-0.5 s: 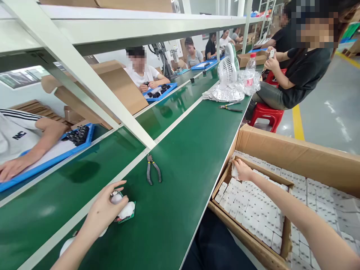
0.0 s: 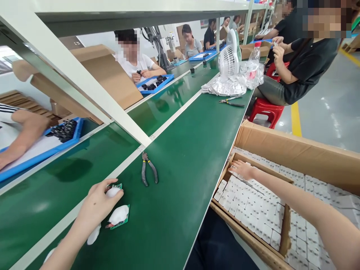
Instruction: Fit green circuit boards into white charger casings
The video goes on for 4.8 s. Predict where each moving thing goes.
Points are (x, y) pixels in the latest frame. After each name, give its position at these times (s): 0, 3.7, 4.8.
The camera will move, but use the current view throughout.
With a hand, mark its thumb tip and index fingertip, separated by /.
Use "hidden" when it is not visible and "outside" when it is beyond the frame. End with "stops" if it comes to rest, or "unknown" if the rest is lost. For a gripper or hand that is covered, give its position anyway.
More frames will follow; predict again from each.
right hand: (245, 177)/(228, 170) (261, 164)/(262, 164) (310, 198)/(319, 193)

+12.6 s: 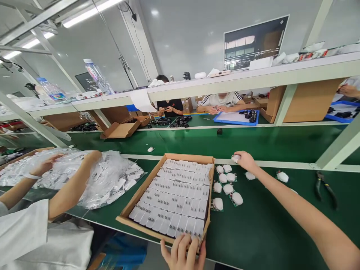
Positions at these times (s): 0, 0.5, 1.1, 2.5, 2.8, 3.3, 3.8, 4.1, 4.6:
cardboard tray of white casings: (174, 196) (170, 189) stops
green circuit board with white pad: (236, 158) (257, 196) (260, 202) (274, 186) (274, 189) outside outside outside outside
white charger casing: hidden hidden hidden (246, 184) (245, 182) (276, 182) (295, 199) (290, 195) (291, 194)
right hand: (235, 158)/(235, 155) (253, 202)/(249, 186) (252, 201)/(250, 191) (267, 190)/(261, 181) (266, 196)/(260, 183) (313, 213)/(325, 176) (329, 222)/(343, 188) (328, 220)/(354, 197) (327, 218)/(352, 194)

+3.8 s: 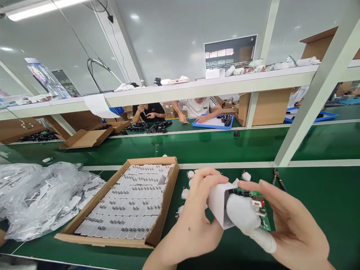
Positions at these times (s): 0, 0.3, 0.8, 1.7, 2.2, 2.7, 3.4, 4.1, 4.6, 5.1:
green circuit board with white pad: (246, 212) (241, 212) (243, 212) (240, 204) (240, 204) (238, 204) (237, 210) (252, 202) (244, 217) (231, 213)
white charger casing: (222, 204) (218, 198) (220, 197) (214, 195) (215, 196) (215, 196) (215, 199) (226, 202) (233, 219) (225, 217)
left hand: (220, 211)/(228, 183) (217, 212)/(224, 181) (219, 213)/(225, 182) (220, 208)/(221, 178) (219, 212)/(224, 179) (219, 210)/(223, 178) (217, 209)/(220, 182) (226, 210)/(229, 192) (236, 223)/(240, 192) (230, 205)/(236, 202)
right hand: (247, 223)/(249, 191) (247, 221)/(247, 199) (249, 219)/(247, 196) (243, 222)/(246, 185) (242, 223)/(245, 188) (241, 221)/(245, 189) (243, 224)/(242, 196) (249, 210)/(243, 178) (243, 226)/(215, 186) (217, 234)/(212, 193)

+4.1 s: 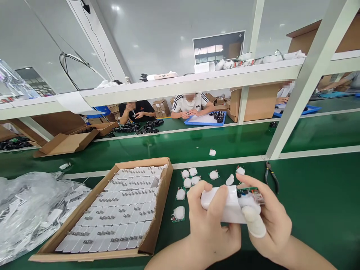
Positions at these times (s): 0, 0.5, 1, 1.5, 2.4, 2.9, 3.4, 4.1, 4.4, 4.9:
green circuit board with white pad: (249, 201) (241, 217) (228, 214) (212, 170) hidden hidden hidden hidden hidden hidden
white charger casing: (222, 204) (229, 226) (220, 245) (208, 179) (259, 166) stops
green circuit board with white pad: (212, 152) (212, 152) (212, 152) (212, 152) (230, 150) (230, 238) outside hidden hidden hidden
left hand: (222, 210)/(224, 191) (233, 224)/(236, 191) (226, 207)/(232, 201) (207, 180)/(205, 172) (217, 194)/(220, 189) (163, 175)/(159, 171) (164, 175)/(162, 168) outside/(207, 248) outside outside
right hand: (246, 210)/(238, 176) (241, 229)/(209, 186) (213, 238)/(207, 194) (211, 170)/(212, 167) (234, 149)/(235, 148) (229, 207)/(225, 201) (242, 230)/(228, 212) outside outside outside

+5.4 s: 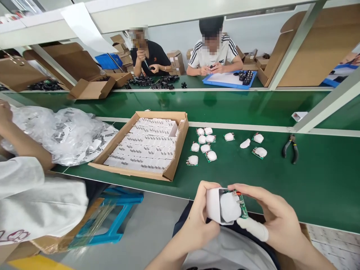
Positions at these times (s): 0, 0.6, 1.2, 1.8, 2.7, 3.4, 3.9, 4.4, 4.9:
green circuit board with white pad: (232, 205) (233, 198) (233, 197) (230, 199) (225, 195) (222, 196) hidden hidden hidden
white charger casing: (216, 205) (218, 199) (217, 199) (216, 199) (218, 196) (224, 198) (236, 147) (251, 109) (254, 107)
left hand: (220, 226)/(220, 195) (221, 221)/(221, 191) (220, 222)/(220, 191) (219, 222)/(219, 192) (226, 207)/(215, 185) (220, 191)/(223, 189) (198, 184)/(198, 169) (160, 156)/(158, 148) (156, 157)/(159, 153)
right hand: (238, 218)/(235, 191) (237, 211)/(234, 185) (235, 209)/(231, 185) (234, 211)/(231, 187) (223, 206)/(217, 175) (220, 202)/(219, 174) (235, 146)/(226, 147) (244, 114)/(248, 113) (207, 117)/(210, 114)

